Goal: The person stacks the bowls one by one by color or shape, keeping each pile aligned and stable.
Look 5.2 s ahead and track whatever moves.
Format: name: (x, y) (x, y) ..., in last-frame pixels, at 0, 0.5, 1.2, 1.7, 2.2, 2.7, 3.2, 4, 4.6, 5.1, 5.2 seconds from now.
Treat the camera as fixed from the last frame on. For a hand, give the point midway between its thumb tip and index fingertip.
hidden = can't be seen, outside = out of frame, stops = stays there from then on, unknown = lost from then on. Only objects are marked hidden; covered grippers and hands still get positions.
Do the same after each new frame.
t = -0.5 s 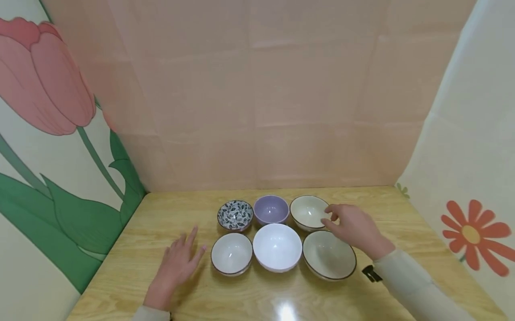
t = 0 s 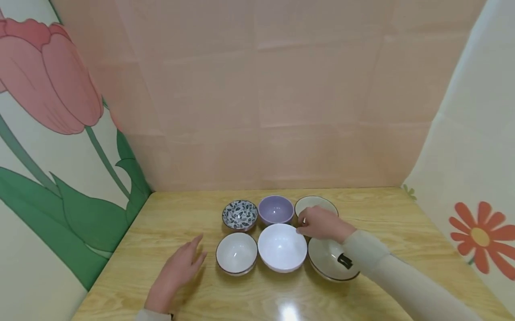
plain white bowl: (282, 247) (282, 247) (282, 246) (282, 244) (281, 238) (284, 233) (294, 233) (319, 236) (333, 243) (336, 248) (337, 249)
left hand: (217, 244) (218, 252) (220, 232) (223, 229) (229, 231) (244, 221) (259, 226) (290, 228) (309, 239) (321, 243) (321, 242)
right hand: (311, 231) (310, 236) (308, 233) (305, 229) (309, 226) (314, 224) (325, 225) (349, 229) (362, 234) (366, 239) (367, 240)

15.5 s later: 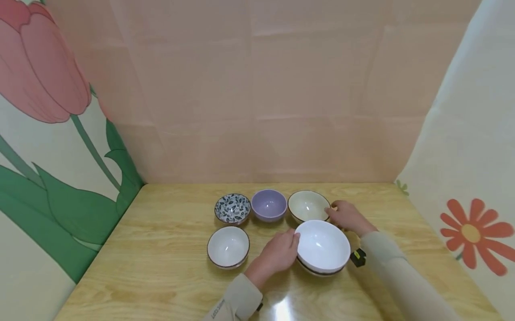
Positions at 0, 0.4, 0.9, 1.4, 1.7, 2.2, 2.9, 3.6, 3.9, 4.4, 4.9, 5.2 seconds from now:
plain white bowl: (322, 247) (322, 247) (323, 247) (323, 247) (323, 247) (322, 247) (322, 247) (322, 249) (322, 251) (323, 256) (323, 260) (323, 262)
medium cream bowl with brown rim: (309, 207) (309, 207) (310, 207) (314, 206) (318, 204) (323, 199) (333, 197) (335, 212) (333, 219) (329, 228) (326, 235) (326, 238)
right hand: (342, 209) (340, 209) (340, 207) (345, 206) (349, 205) (354, 200) (365, 198) (368, 209) (363, 216) (359, 223) (356, 228) (356, 229)

